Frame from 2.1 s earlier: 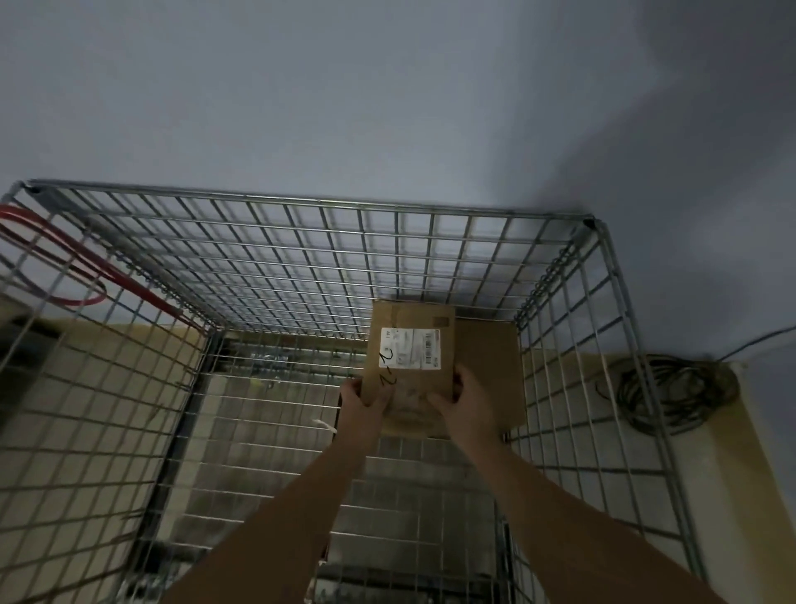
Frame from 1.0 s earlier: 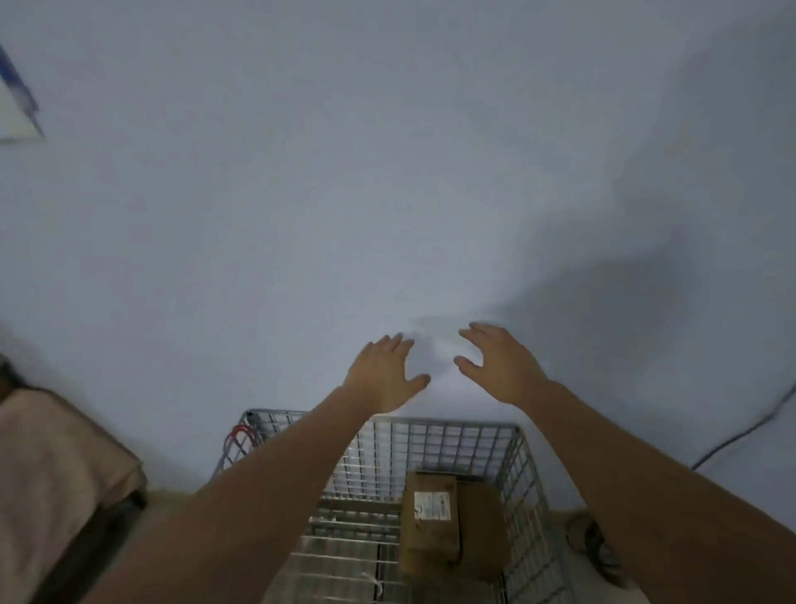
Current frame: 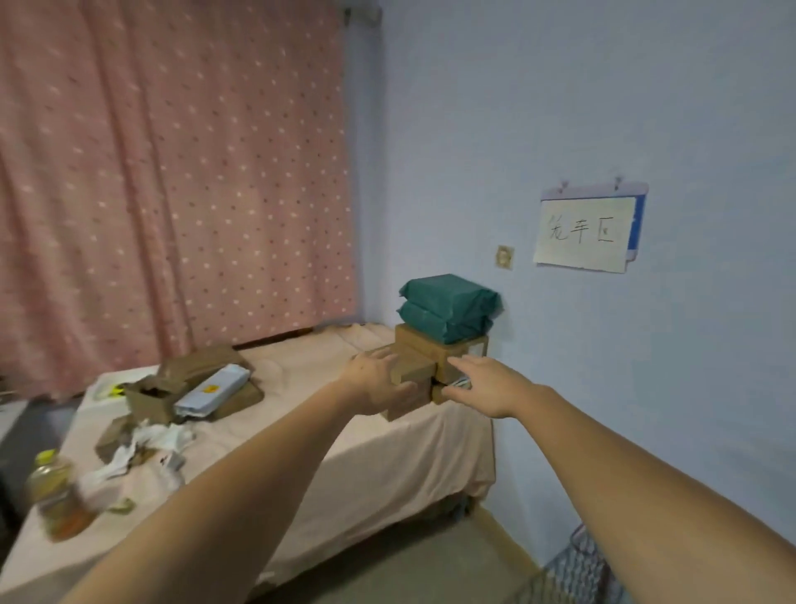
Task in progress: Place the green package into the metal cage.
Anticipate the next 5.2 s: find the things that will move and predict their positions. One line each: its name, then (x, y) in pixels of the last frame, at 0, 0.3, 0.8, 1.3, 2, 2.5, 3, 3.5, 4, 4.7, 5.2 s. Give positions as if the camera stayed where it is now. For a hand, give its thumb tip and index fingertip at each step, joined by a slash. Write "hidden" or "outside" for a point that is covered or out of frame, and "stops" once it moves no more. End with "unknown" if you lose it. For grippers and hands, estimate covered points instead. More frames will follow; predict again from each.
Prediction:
flat plain cardboard box: (409, 364) (409, 364) (409, 364) (409, 364) (399, 363) (401, 370) (395, 345) (432, 360) (553, 487) outside outside
left hand: (418, 380)/(399, 360) (364, 373)/(351, 351) (347, 338)/(336, 327) (351, 334)/(344, 329) (379, 345)/(367, 351) (370, 351)/(366, 359) (368, 325)/(369, 335) (406, 328)/(411, 338) (507, 412)/(522, 424) (782, 597)/outside outside
right hand: (440, 387)/(450, 356) (388, 370)/(402, 343) (383, 339)/(394, 321) (385, 338)/(397, 327) (416, 356)/(423, 366) (413, 366)/(419, 377) (415, 331)/(418, 343) (446, 345)/(451, 353) (572, 498)/(582, 511) outside outside

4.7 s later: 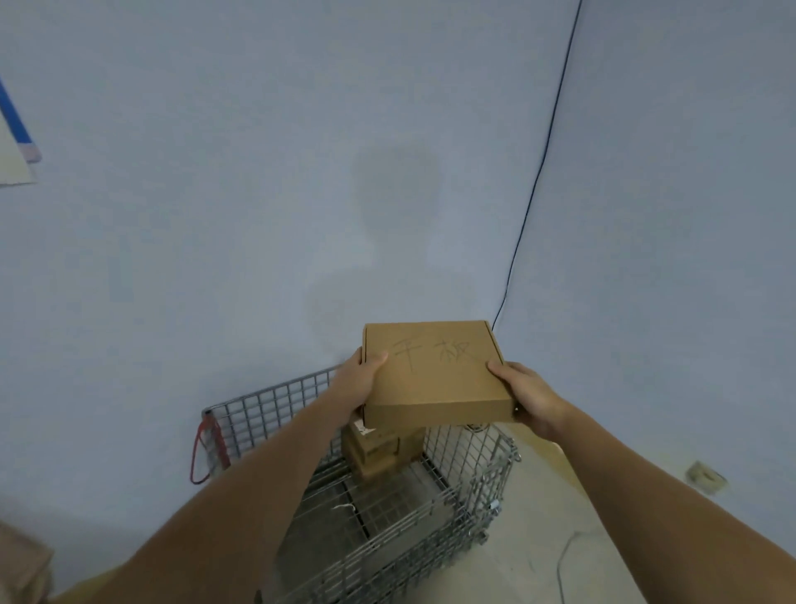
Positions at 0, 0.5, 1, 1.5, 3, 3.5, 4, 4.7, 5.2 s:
flat plain cardboard box: (435, 371) (437, 329) (403, 334) (392, 362) (376, 426) stops
left hand: (382, 349)/(380, 349) (404, 307)/(392, 315) (380, 319)/(372, 329) (378, 350)/(363, 355) (371, 430)/(356, 427) (367, 348)/(352, 339) (337, 281)/(303, 265) unknown
right hand: (488, 362)/(485, 370) (487, 309)/(485, 317) (446, 308)/(447, 313) (423, 339)/(424, 338) (407, 409)/(405, 402) (401, 333)/(398, 327) (367, 268)/(356, 250) outside outside

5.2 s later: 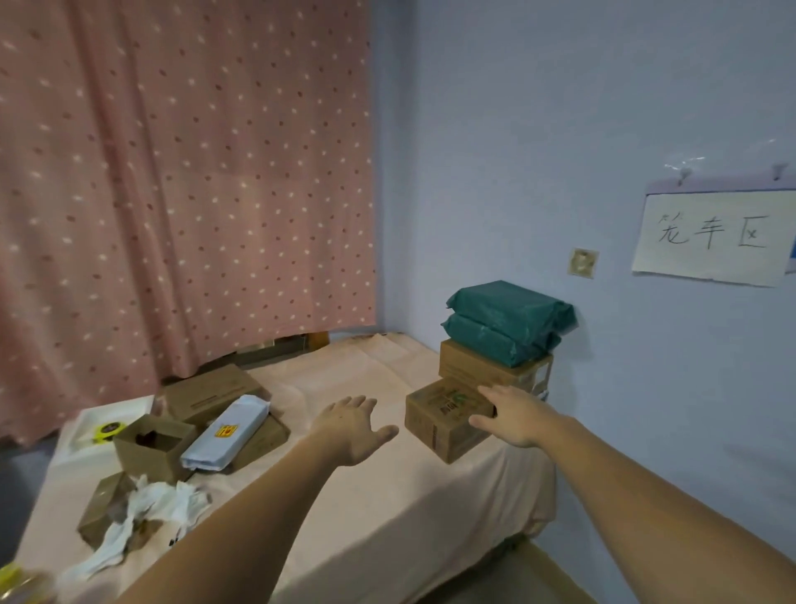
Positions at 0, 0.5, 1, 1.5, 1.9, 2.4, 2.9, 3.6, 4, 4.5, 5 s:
cardboard box with green logo: (449, 417) (449, 417) (449, 420) (455, 442) (451, 436) (478, 391) (698, 476) hidden hidden outside outside
left hand: (397, 422)/(372, 395) (405, 374)/(389, 362) (423, 363)/(410, 363) (426, 389)/(418, 398) (422, 383)/(415, 391) (429, 343)/(438, 353) (611, 395)/(633, 405) outside unknown
right hand: (469, 413)/(480, 380) (455, 378)/(464, 362) (461, 379)/(468, 376) (465, 408)/(482, 427) (462, 402)/(473, 420) (487, 368)/(485, 374) (742, 468)/(743, 477) unknown

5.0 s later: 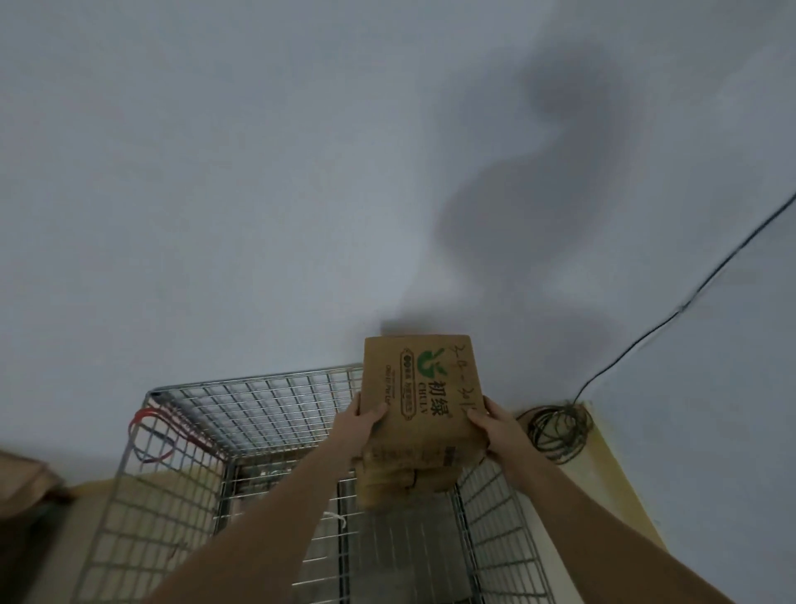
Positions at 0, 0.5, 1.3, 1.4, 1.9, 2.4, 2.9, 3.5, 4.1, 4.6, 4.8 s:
cardboard box with green logo: (423, 399) (413, 423) (424, 425) (425, 424) (403, 435) stops
left hand: (385, 404)/(376, 393) (385, 431)/(374, 423) (393, 437)/(383, 424) (396, 428)/(386, 413) (347, 367)/(311, 322) outside unknown
right hand: (467, 410)/(467, 396) (448, 443)/(451, 417) (454, 452)/(451, 422) (456, 443)/(449, 420) (406, 350)/(422, 308) outside unknown

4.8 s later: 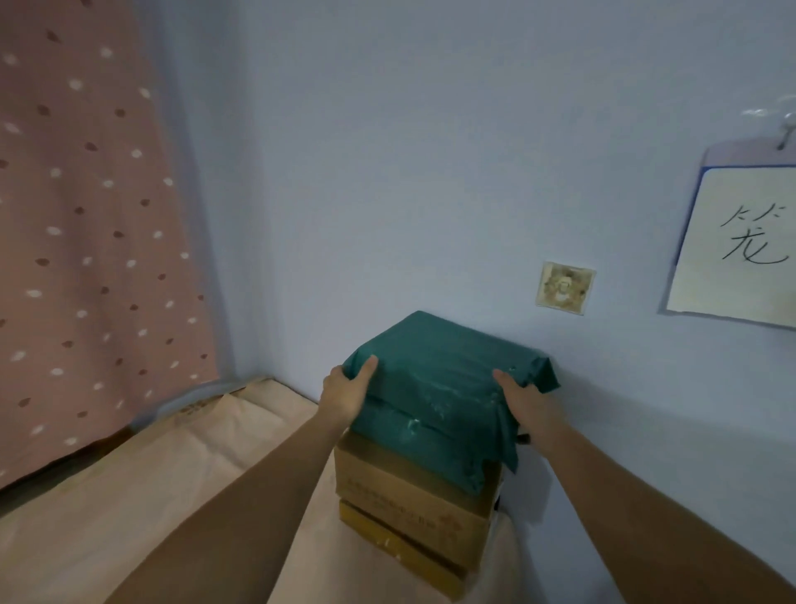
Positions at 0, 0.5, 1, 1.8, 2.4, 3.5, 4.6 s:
green plastic package: (442, 374) (445, 374) (456, 371) (707, 596) hidden hidden hidden
left hand: (376, 357)/(348, 369) (386, 342)/(373, 352) (377, 338)/(374, 352) (558, 507)/(553, 508) unknown
right hand: (493, 367)/(518, 387) (488, 360)/(487, 378) (510, 361)/(505, 373) outside unknown

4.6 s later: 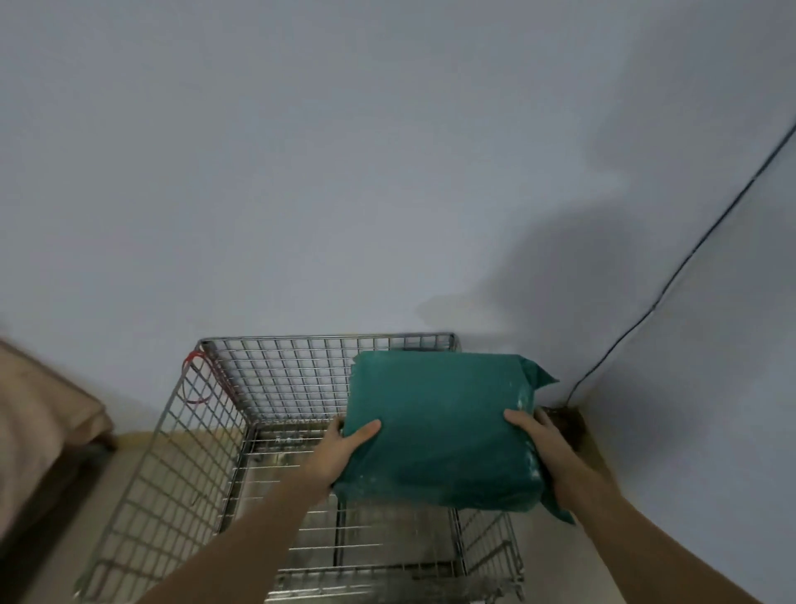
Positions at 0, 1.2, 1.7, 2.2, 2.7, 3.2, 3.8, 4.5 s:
green plastic package: (442, 427) (399, 510) (398, 506) (399, 501) (382, 490) hidden hidden hidden
left hand: (384, 421)/(360, 419) (369, 508)/(359, 513) (366, 513)/(358, 502) (369, 514)/(366, 487) (328, 398)/(310, 359) outside unknown
right hand: (499, 413)/(511, 403) (421, 495)/(440, 494) (420, 506)/(437, 492) (422, 506)/(431, 480) (376, 387)/(380, 370) (65, 358)/(83, 274) outside outside

